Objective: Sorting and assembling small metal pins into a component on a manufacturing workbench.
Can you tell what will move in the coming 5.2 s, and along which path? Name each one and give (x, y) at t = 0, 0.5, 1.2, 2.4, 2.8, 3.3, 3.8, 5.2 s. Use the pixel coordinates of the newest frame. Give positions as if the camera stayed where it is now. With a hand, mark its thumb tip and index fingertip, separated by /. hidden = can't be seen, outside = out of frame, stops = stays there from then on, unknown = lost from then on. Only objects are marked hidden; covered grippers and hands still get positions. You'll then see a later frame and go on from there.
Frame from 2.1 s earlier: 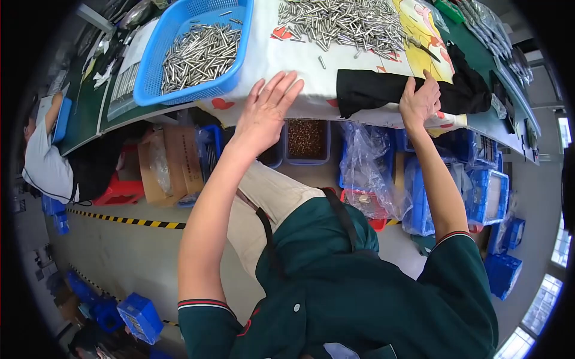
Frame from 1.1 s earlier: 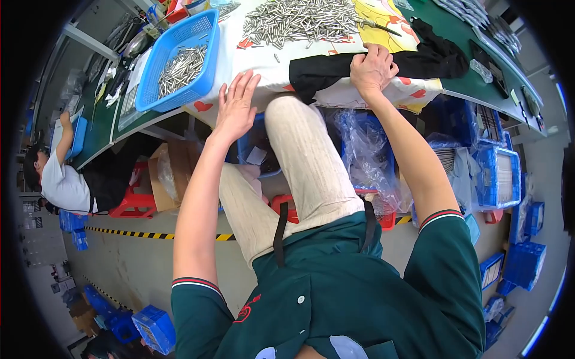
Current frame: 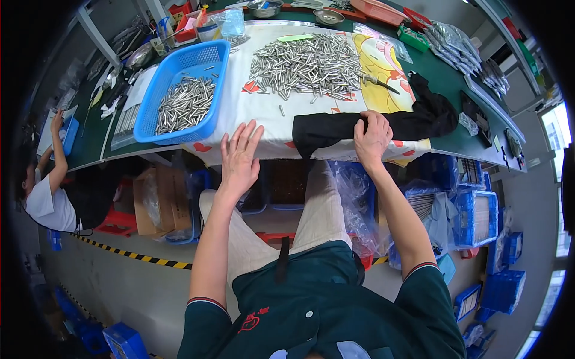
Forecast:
bunch of metal pins: hidden hidden hidden hidden (290, 94) (296, 96) (293, 57) (299, 65)
left hand: (250, 159)/(259, 128) (260, 120)/(273, 106) (266, 105)/(268, 102) (278, 104)/(280, 101) (274, 105)/(276, 104) (278, 106)/(280, 103) (286, 60)/(287, 57) (294, 68)/(299, 67)
right hand: (358, 122)/(362, 115) (335, 98)/(336, 96) (329, 97)/(328, 95) (314, 100)/(311, 99) (304, 101)/(302, 102) (308, 106)/(307, 106) (300, 58)/(302, 55) (300, 69)/(302, 67)

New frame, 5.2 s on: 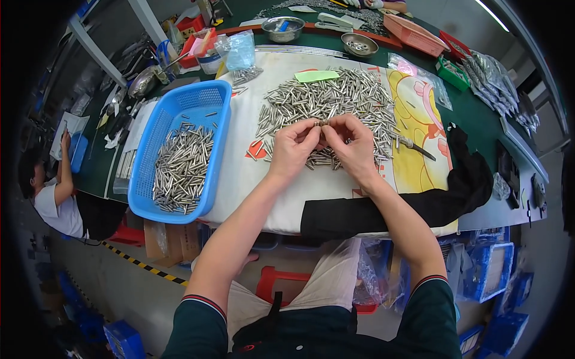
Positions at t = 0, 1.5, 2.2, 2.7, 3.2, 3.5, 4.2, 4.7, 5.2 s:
bunch of metal pins: (322, 124) (324, 148) (327, 154) (324, 148) (330, 174) (342, 145) (329, 149) (334, 147) (335, 149)
left hand: (315, 129)/(322, 126) (319, 142)/(328, 150) (318, 148)/(330, 154) (321, 150)/(329, 150) (331, 165)/(339, 145) (334, 158)/(334, 115) (331, 157)/(342, 147) (316, 144)/(323, 139) (319, 143)/(327, 139)
right hand: (323, 130)/(326, 127) (324, 140)/(324, 142) (322, 141)/(331, 150) (323, 133)/(333, 145) (311, 151)/(310, 170) (327, 123)/(329, 145) (316, 143)/(334, 159) (327, 124)/(322, 151) (330, 124)/(326, 150)

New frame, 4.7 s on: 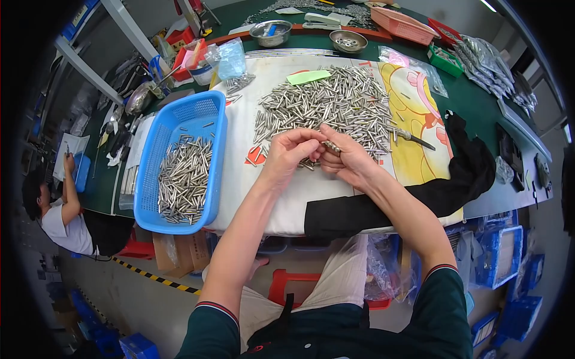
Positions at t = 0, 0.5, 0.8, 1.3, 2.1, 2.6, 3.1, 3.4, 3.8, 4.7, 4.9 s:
bunch of metal pins: (331, 146) (332, 147) (337, 146) (339, 145) (335, 156) (344, 164) (332, 133) (307, 149) (166, 142) hidden hidden
bunch of metal pins: hidden hidden hidden hidden hidden hidden hidden hidden hidden (279, 172) (290, 178)
left hand: (312, 144)/(319, 139) (316, 143)/(323, 139) (322, 145)/(329, 140) (323, 142)/(332, 138) (330, 163)/(341, 148) (336, 168)/(342, 155) (333, 134)/(337, 130) (297, 139)/(308, 141) (166, 142)/(169, 132) (267, 168)/(272, 162) (279, 177)/(282, 169)
right hand: (322, 124)/(319, 151) (325, 123)/(323, 150) (331, 124)/(328, 146) (335, 122)/(327, 145) (317, 134)/(323, 153) (317, 136)/(307, 143) (343, 112)/(334, 141) (347, 109)/(346, 134) (356, 103)/(354, 129) (319, 167)/(319, 163) (319, 166)/(320, 163)

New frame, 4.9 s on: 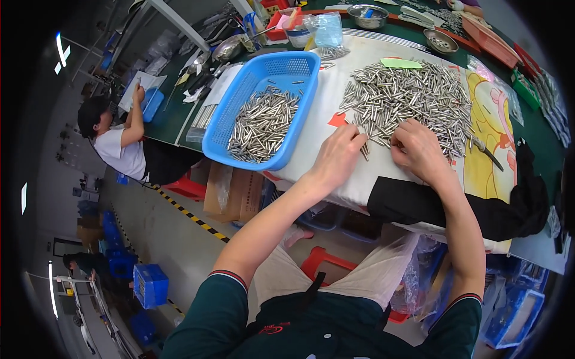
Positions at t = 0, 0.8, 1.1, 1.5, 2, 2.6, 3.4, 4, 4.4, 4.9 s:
bunch of metal pins: (365, 151) (363, 154) (367, 157) (368, 157) (372, 151) (376, 144) (377, 142) (398, 105) stops
left hand: (354, 147)/(360, 140) (357, 156)/(362, 146) (358, 159)/(360, 150) (359, 163)/(361, 153) (367, 162)/(370, 156) (362, 162)/(367, 156) (360, 159)/(364, 152) (391, 108)/(395, 103) stops
right hand: (395, 148)/(397, 145) (385, 145)/(384, 140) (377, 149)/(379, 150) (380, 155)/(380, 150) (407, 165)/(410, 166) (387, 146)/(388, 143) (383, 142)/(385, 140) (400, 114)/(402, 107) (398, 116)/(398, 106) (398, 115)/(401, 113)

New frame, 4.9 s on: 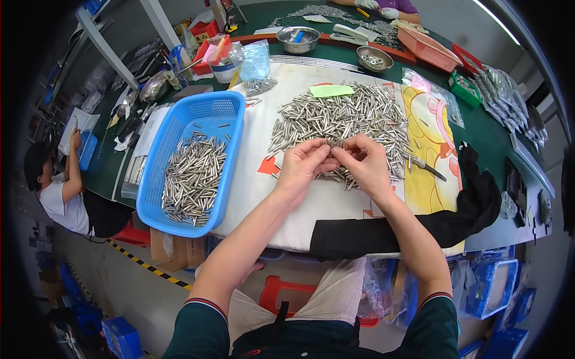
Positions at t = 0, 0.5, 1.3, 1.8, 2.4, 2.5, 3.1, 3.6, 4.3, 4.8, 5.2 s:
bunch of metal pins: (334, 144) (320, 140) (326, 140) (333, 145) (331, 145) (332, 145) (328, 143) (330, 146) (335, 145) (335, 146) (330, 155)
left hand: (324, 147)/(329, 144) (314, 143)/(319, 140) (320, 145)/(322, 139) (322, 149)/(326, 141) (321, 147)/(325, 140) (321, 146)/(326, 140) (321, 146)/(325, 139) (323, 148)/(325, 139) (325, 149)/(330, 139) (324, 151)/(325, 137) (329, 159)/(326, 138)
right hand: (334, 153)/(337, 149) (270, 113)/(272, 107) (330, 146)/(331, 147) (332, 149)/(334, 145) (329, 151)/(331, 144) (330, 151)/(332, 142) (331, 151)/(331, 139) (331, 153)/(329, 141) (334, 149)/(334, 142) (332, 152)/(332, 145) (332, 157)/(332, 149)

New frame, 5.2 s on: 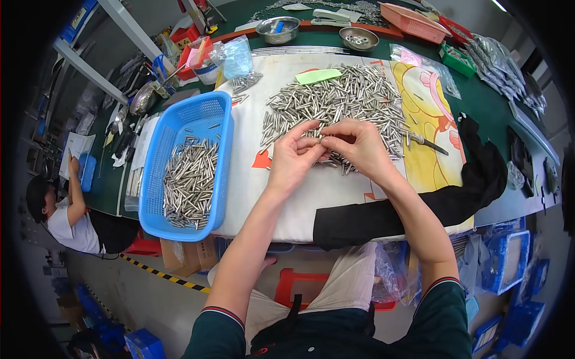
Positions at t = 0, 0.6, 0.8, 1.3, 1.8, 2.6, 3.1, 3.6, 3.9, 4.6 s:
bunch of metal pins: (322, 140) (336, 144) (327, 151) (331, 147) (317, 131) (312, 133) (312, 136) (316, 149) (324, 149) (330, 181)
left hand: (321, 144)/(316, 123) (324, 148)/(322, 118) (332, 160)/(341, 134) (333, 153)/(340, 139) (317, 135)/(322, 127) (313, 133)/(322, 130) (310, 133)/(322, 133) (324, 153)/(332, 158) (320, 144)/(329, 152) (332, 211)/(329, 207)
right hand: (324, 142)/(323, 134) (332, 130)/(331, 136) (326, 139)/(327, 141) (326, 134)/(323, 137) (325, 135)/(316, 132) (320, 143)/(322, 139) (318, 144)/(325, 140) (319, 147)/(320, 141) (321, 133)/(324, 133) (421, 131)/(422, 127)

